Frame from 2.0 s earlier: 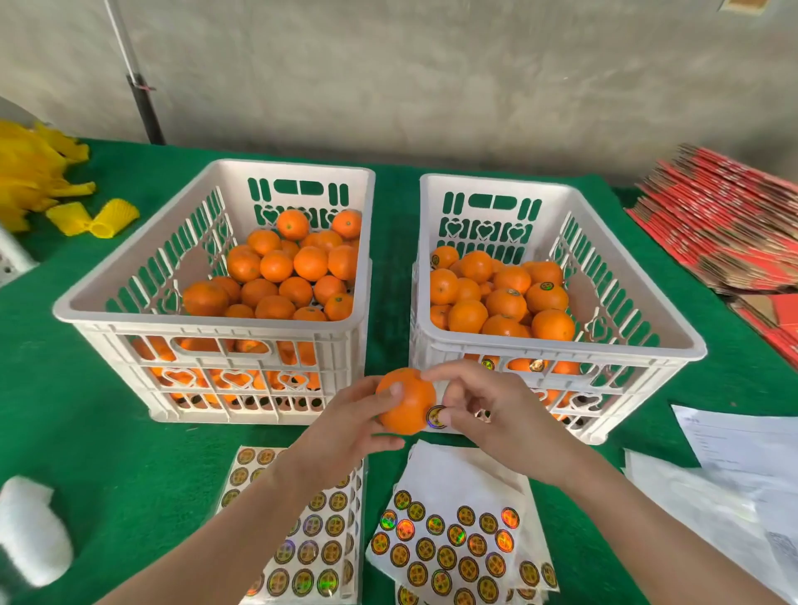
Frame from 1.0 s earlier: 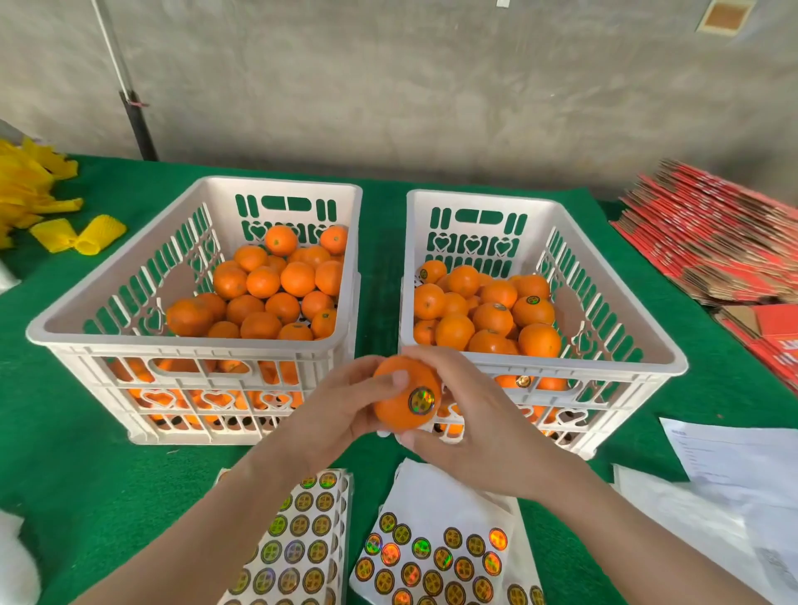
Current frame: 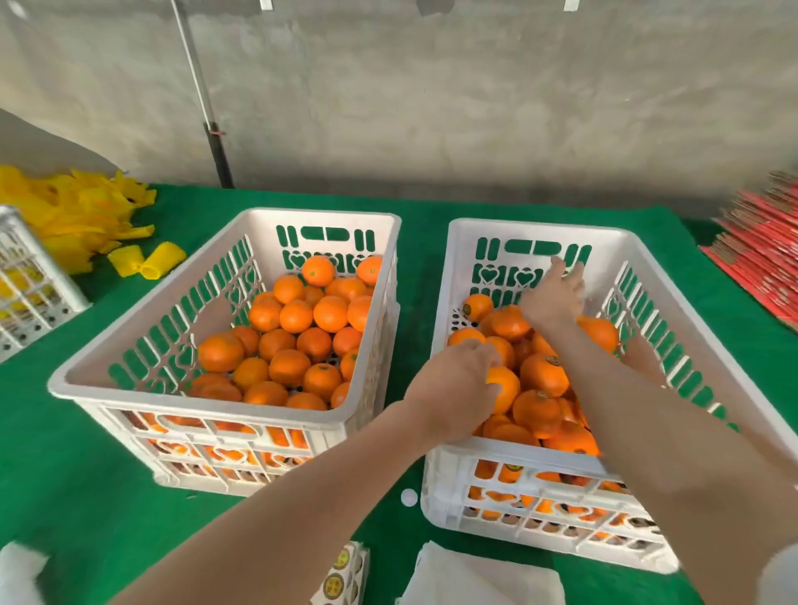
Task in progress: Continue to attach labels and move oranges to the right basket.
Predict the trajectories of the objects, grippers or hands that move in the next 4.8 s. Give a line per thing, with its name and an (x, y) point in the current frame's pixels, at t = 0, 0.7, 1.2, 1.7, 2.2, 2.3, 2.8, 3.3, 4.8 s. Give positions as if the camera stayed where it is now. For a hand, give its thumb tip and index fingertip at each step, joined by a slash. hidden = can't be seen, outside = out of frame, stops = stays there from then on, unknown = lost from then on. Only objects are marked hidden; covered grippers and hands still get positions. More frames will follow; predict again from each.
orange: (330, 313) (330, 313) (311, 333) (281, 365) (371, 545) (396, 571) (404, 554) (392, 537) (440, 568)
partly used sticker sheet: (464, 589) (464, 589) (464, 589) (464, 589) (464, 589) outside outside outside outside
round holographic sticker: hidden hidden hidden hidden hidden hidden hidden (508, 594) (467, 553)
left hand: (501, 373)/(505, 351) (328, 328)/(315, 294) unknown
right hand: (528, 298)/(555, 259) (340, 339)/(330, 306) (338, 343)/(328, 308) (322, 312)/(316, 288) (497, 588)/(494, 564) outside/(507, 582) (476, 570)/(481, 561) outside/(494, 577) (464, 551)/(453, 533)

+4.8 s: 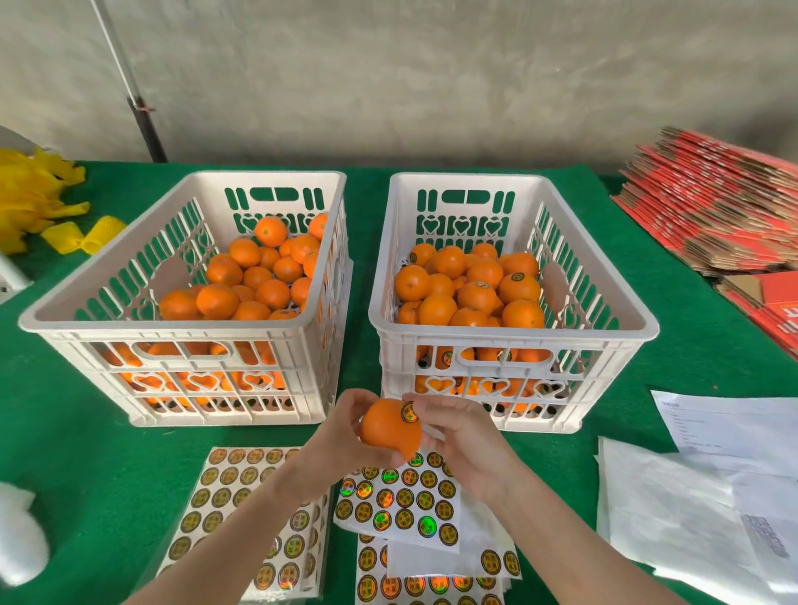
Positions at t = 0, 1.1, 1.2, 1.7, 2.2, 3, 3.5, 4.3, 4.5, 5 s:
orange: (391, 429) (391, 386) (412, 345) hidden hidden hidden hidden hidden hidden hidden
orange: (217, 301) (217, 301) (217, 301) (217, 301) (217, 301) (217, 301) (217, 301) (220, 295) (227, 266) (229, 240)
partly used sticker sheet: (401, 489) (397, 477) (397, 477) (397, 477) (400, 479) (413, 476) (402, 461) stops
round holographic sticker: (410, 412) (408, 389) (436, 347) hidden hidden hidden hidden hidden hidden hidden
round holographic sticker: hidden hidden hidden hidden hidden (370, 468) (364, 428) (251, 246) (256, 247) (277, 250)
left hand: (411, 465)/(389, 401) (394, 416)/(399, 362) (413, 346)/(414, 320) (407, 296)/(414, 293) (349, 441)/(354, 444) (360, 448)/(370, 443) (350, 406)/(354, 391) (218, 305)/(235, 294) (227, 290)/(246, 267) (233, 250)/(261, 217)
right hand: (408, 407)/(400, 402) (378, 436)/(391, 353) (381, 385)/(409, 302) (511, 348)/(513, 343) (421, 451)/(410, 452) (377, 464)/(373, 464) (372, 430)/(368, 436) (263, 275)/(247, 245) (259, 260)/(250, 245) (280, 242)/(273, 253)

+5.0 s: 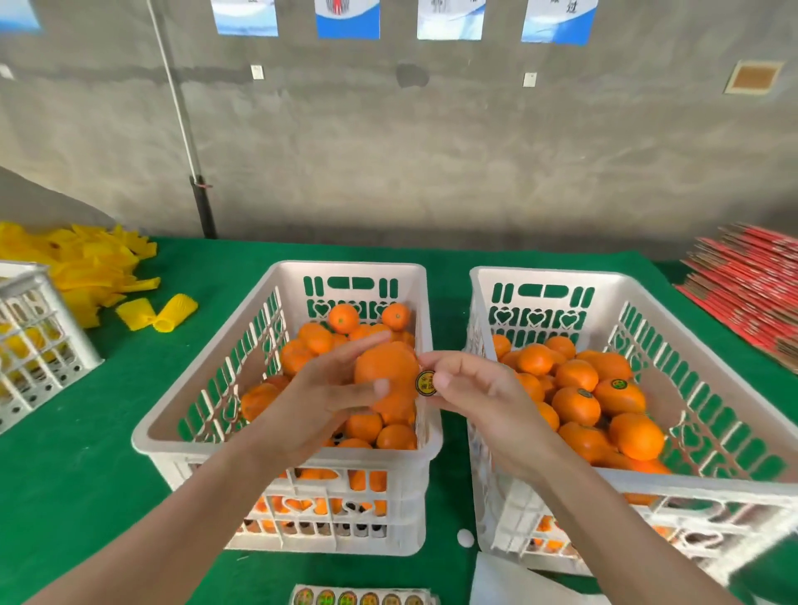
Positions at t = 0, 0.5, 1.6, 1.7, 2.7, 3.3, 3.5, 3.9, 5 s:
orange: (387, 377) (480, 420) (650, 441) hidden hidden hidden hidden hidden hidden
orange: (297, 357) (297, 357) (297, 357) (297, 357) (297, 357) (297, 357) (297, 357) (301, 363) (464, 393)
partly used sticker sheet: (524, 590) (524, 590) (524, 590) (524, 590) outside outside stops
round holographic sticker: (426, 383) (500, 425) hidden hidden hidden hidden hidden hidden hidden
round holographic sticker: hidden hidden hidden hidden outside (353, 333) (364, 345) (357, 348) (526, 305)
left hand: (402, 395)/(400, 341) (473, 414)/(476, 395) (528, 413)/(531, 400) (503, 460)/(502, 443) outside (258, 361)/(275, 343) (281, 347)/(291, 349) (301, 364)/(297, 358) (471, 403)/(471, 360)
right hand: (430, 374)/(422, 387) (494, 412)/(509, 428) (632, 438)/(638, 436) (637, 385)/(637, 376) outside (375, 377)/(355, 329) (378, 383)/(357, 336) (371, 385)/(353, 335) (456, 428)/(518, 309)

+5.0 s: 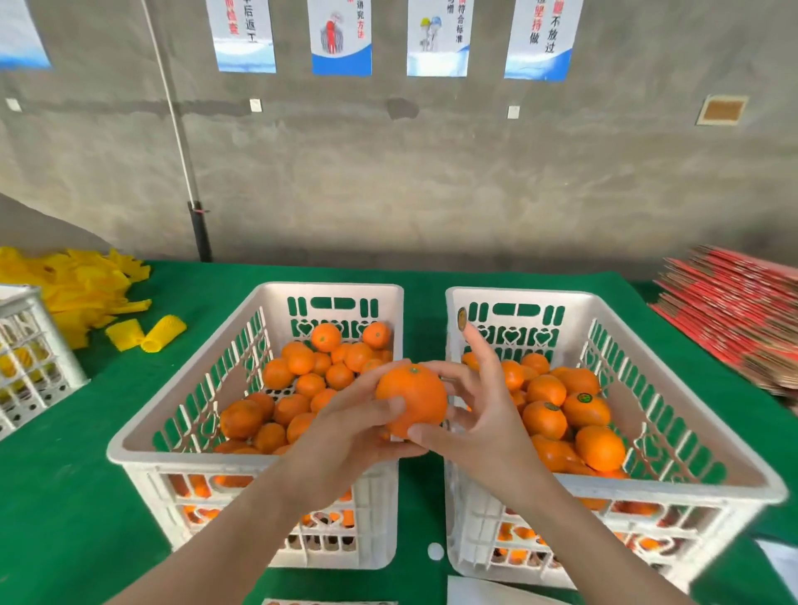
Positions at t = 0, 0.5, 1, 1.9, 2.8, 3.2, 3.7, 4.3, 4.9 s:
orange: (411, 399) (450, 434) (455, 446) (599, 453) hidden hidden hidden hidden hidden
orange: (298, 358) (298, 358) (298, 358) (298, 358) (298, 358) (298, 358) (298, 358) (307, 353) (317, 347)
partly used sticker sheet: (499, 595) (499, 595) (499, 595) (499, 595) outside outside outside stops
round holographic sticker: (463, 318) (476, 444) (475, 456) hidden hidden hidden hidden hidden hidden
round holographic sticker: hidden hidden hidden hidden outside outside (420, 474) (330, 345) (339, 335)
left hand: (413, 407)/(422, 370) (451, 410)/(456, 405) (459, 428)/(457, 409) (488, 431)/(502, 416) outside outside (401, 539)/(409, 535) (319, 357)/(306, 338) (318, 365)/(320, 334)
right hand: (399, 430)/(458, 322) (471, 434)/(477, 449) (472, 444)/(500, 417) (605, 465)/(601, 466) outside outside (423, 479)/(409, 466) (345, 396)/(334, 339) (348, 391)/(338, 329)

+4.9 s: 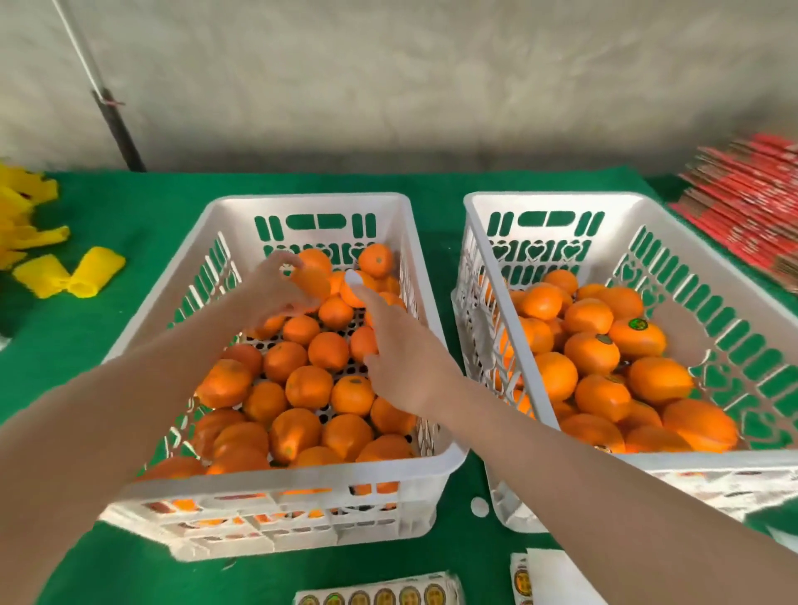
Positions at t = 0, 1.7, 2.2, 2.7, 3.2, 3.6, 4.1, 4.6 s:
orange: (308, 286) (519, 439) (512, 422) (599, 406) (666, 393) stops
partly used sticker sheet: (561, 584) (561, 584) (561, 584) (561, 584) (561, 584) outside stops
round holographic sticker: (353, 278) (644, 517) (669, 508) (674, 429) (677, 392) (678, 374) stops
left hand: (315, 310)/(311, 268) (599, 495)/(572, 399) (603, 471)/(575, 385) (593, 377)/(621, 373) (519, 518)/(529, 506) outside/(535, 596) outside outside
right hand: (368, 349)/(346, 267) (611, 472)/(645, 513) (646, 480)/(649, 400) (662, 380)/(650, 321) (678, 356)/(670, 330) outside outside outside

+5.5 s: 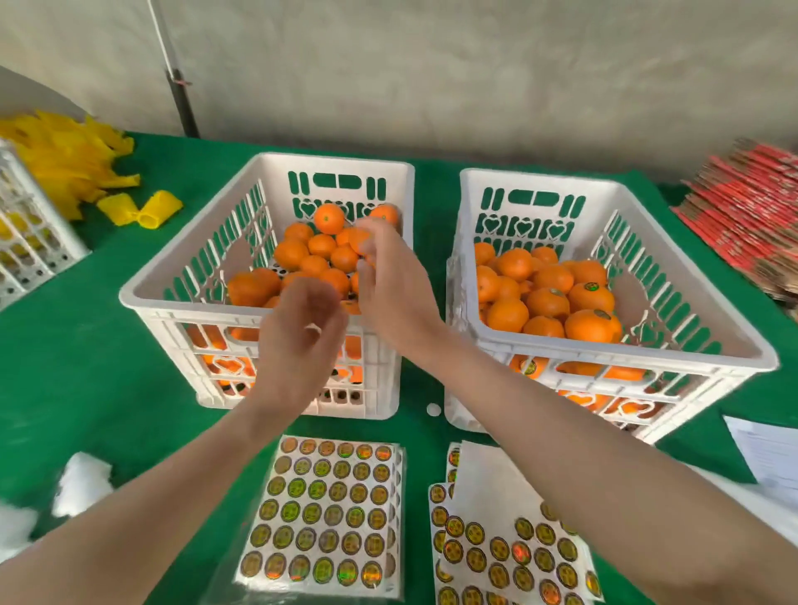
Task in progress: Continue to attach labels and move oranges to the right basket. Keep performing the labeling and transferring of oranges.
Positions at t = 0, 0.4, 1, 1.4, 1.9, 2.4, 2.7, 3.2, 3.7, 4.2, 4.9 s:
orange: hidden hidden (331, 259) (319, 225) (417, 278) (471, 289) (527, 287) (602, 280) (598, 286) stops
partly used sticker sheet: (515, 530) (515, 530) (515, 530) (515, 530) (515, 530) (515, 530) (515, 530) (515, 530) (515, 530) (497, 523) (512, 504)
round holographic sticker: hidden hidden (389, 198) (368, 234) (435, 285) (477, 301) (528, 292) (596, 267) hidden hidden hidden

